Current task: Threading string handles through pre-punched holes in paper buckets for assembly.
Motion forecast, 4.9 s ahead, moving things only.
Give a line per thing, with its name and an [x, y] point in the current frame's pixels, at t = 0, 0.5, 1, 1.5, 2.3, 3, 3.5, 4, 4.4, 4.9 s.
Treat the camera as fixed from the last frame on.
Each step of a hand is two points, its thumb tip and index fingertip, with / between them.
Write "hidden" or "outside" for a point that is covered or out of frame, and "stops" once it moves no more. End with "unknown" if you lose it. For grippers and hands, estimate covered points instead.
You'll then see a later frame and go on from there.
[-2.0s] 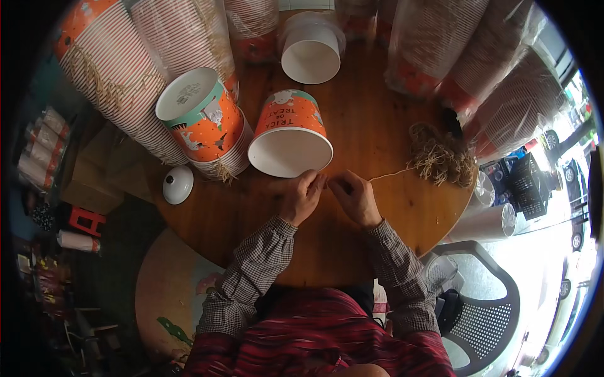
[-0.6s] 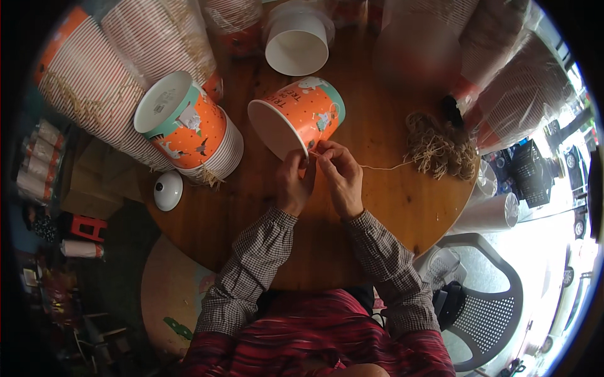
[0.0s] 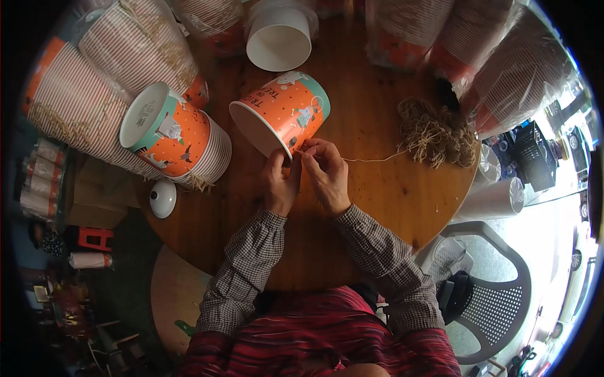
orange Halloween paper bucket: [280, 114] [277, 116] [259, 122] [257, 110] [269, 118] [272, 118] [269, 120] [271, 113] [275, 109] [279, 106]
piece of twine string: [357, 160] [358, 161] [355, 157] [347, 151] [367, 154] [362, 155] [365, 156] [364, 154] [361, 152] [353, 156]
left hand: [300, 155]/[294, 152] [299, 158]/[297, 147] [296, 157]/[295, 151] [298, 155]/[300, 146] [305, 152]/[304, 147] [299, 147]/[297, 144] [306, 154]/[304, 145] [304, 154]/[303, 145] [304, 156]/[304, 148] [259, 290]/[261, 295]
right hand: [307, 154]/[310, 152] [308, 152]/[312, 148] [305, 155]/[306, 146] [306, 165]/[303, 156] [323, 145]/[323, 142] [312, 153]/[310, 148] [316, 149]/[314, 149] [315, 149]/[315, 146] [315, 153]/[314, 149] [305, 163]/[306, 164]

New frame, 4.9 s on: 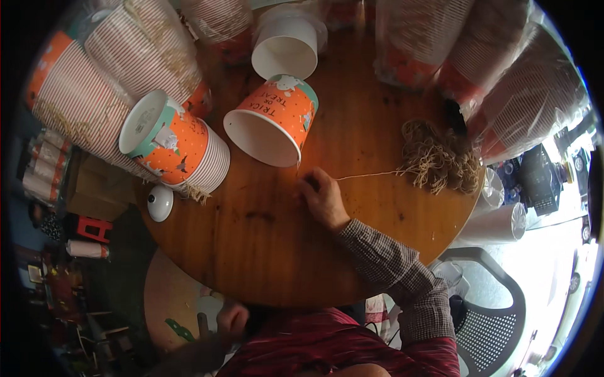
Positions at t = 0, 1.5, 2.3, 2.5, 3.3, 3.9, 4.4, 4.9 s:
orange Halloween paper bucket: [272, 121] [272, 121] [272, 121] [272, 121] [280, 136] [282, 136] [236, 243] outside
piece of twine string: [351, 177] [357, 177] [357, 177] [359, 177] [378, 174] [377, 176] [353, 228] [270, 365]
left hand: [247, 302]/[250, 307] [245, 321]/[245, 323] [246, 323]/[245, 324] [245, 325]/[244, 326] [234, 341]/[234, 341] [309, 173]/[305, 161] [257, 234]/[255, 235] [243, 372]/[238, 371]
right hand: [301, 181]/[303, 182] [306, 178]/[306, 179] [305, 179]/[305, 178] [308, 176]/[307, 175] [339, 159]/[340, 160] [335, 169]/[334, 167] [292, 233]/[291, 231] [295, 364]/[288, 364]

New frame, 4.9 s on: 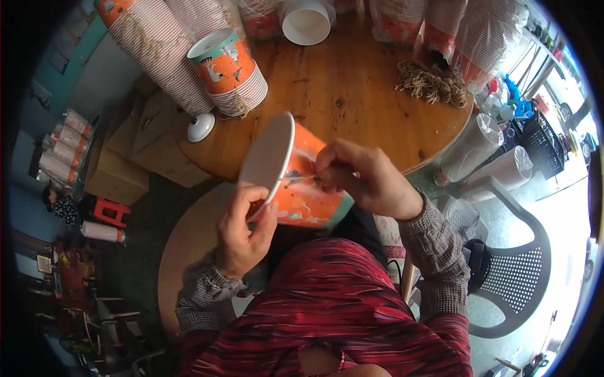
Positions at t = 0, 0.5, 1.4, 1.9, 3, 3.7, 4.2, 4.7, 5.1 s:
orange Halloween paper bucket: [294, 174] [308, 231] [308, 235] [310, 237] stops
piece of twine string: [308, 177] [310, 232] [329, 248] [323, 235] [319, 241] [329, 246] [329, 249] [330, 252] [331, 254]
left hand: [275, 203]/[270, 196] [304, 246]/[296, 230] [312, 237]/[315, 231] [314, 235]/[320, 227] [305, 227]/[309, 222] [318, 231]/[320, 219] [315, 227]/[315, 218] [312, 225]/[311, 221] [313, 227]/[312, 223]
right hand: [333, 174]/[326, 169] [324, 228]/[322, 228] [326, 229]/[320, 225] [324, 228]/[321, 227] [338, 214]/[338, 213] [323, 223]/[328, 221] [324, 230]/[322, 224] [326, 231]/[326, 223] [329, 229]/[329, 221]

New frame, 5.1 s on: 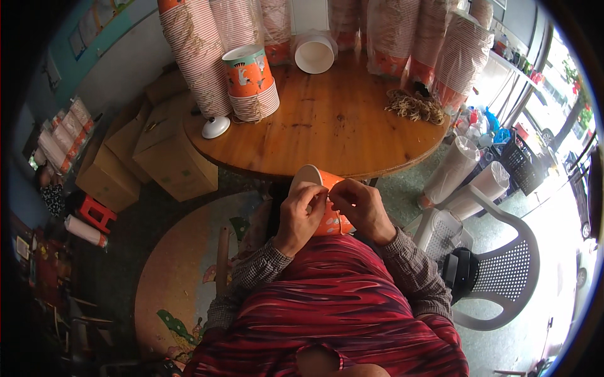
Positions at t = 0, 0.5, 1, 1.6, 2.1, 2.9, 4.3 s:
piece of twine string: [339, 221] [337, 209] [342, 218] [337, 215] [336, 207] [339, 202] [348, 191]
right hand: [337, 198]/[337, 193] [335, 196]/[332, 194] [333, 195]/[330, 189] [338, 189]/[335, 193] [342, 188]/[339, 190] [347, 180]/[345, 186] [380, 166]/[376, 162]

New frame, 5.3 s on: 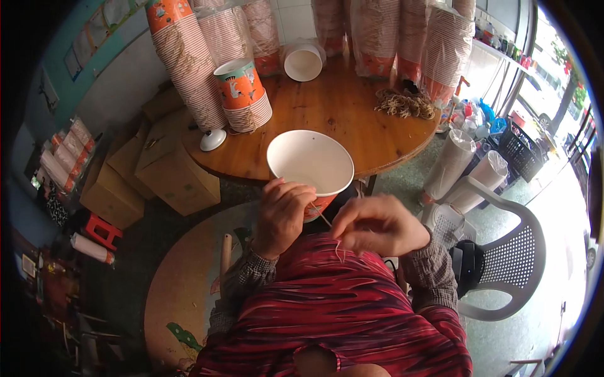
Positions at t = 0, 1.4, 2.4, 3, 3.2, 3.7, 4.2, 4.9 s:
orange Halloween paper bucket: [311, 176] [304, 206] [311, 208] [313, 206] [314, 209] stops
piece of twine string: [327, 223] [320, 173] [300, 185] [330, 187] [333, 185] [326, 194] [321, 205] [325, 211]
left hand: [306, 201]/[313, 194] [260, 170]/[266, 165] [314, 193]/[314, 187] [317, 194]/[316, 196] [314, 193]/[314, 197] [326, 208]/[323, 202] [314, 201]/[311, 200] [323, 205]/[318, 208]
right hand: [348, 239]/[337, 230] [332, 177]/[332, 180] [303, 162]/[294, 164] [357, 165]/[350, 164] [361, 164]/[354, 163] [341, 201]/[335, 194] [333, 209]/[334, 209] [332, 216]/[333, 211]

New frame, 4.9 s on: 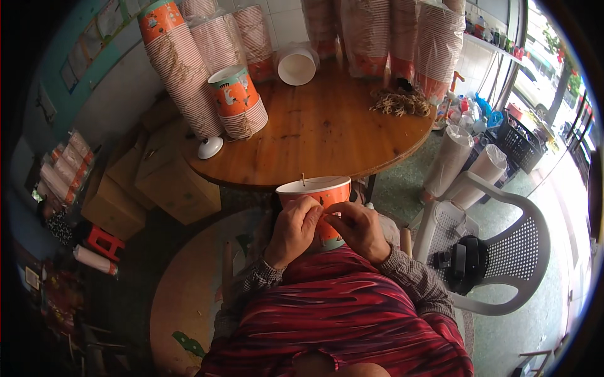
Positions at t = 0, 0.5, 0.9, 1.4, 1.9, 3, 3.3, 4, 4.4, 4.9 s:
piece of twine string: [324, 213] [328, 214] [330, 218] [327, 214] [334, 209] [320, 174] [319, 178] [319, 179] [306, 192] [310, 183]
left hand: [322, 207]/[317, 211] [325, 212]/[322, 209] [322, 209]/[317, 218] [325, 213]/[322, 209] [325, 204]/[323, 187] [323, 209]/[325, 189] [318, 215]/[323, 200] [314, 206]/[309, 204] [302, 193]/[300, 192] [306, 190]/[301, 183]
right hand: [332, 218]/[332, 212] [337, 219]/[337, 213] [335, 223]/[337, 218] [337, 220]/[339, 214] [341, 205]/[344, 210] [337, 210]/[338, 205] [333, 218]/[334, 212] [345, 212]/[341, 186] [309, 185]/[305, 176] [313, 179]/[309, 177]

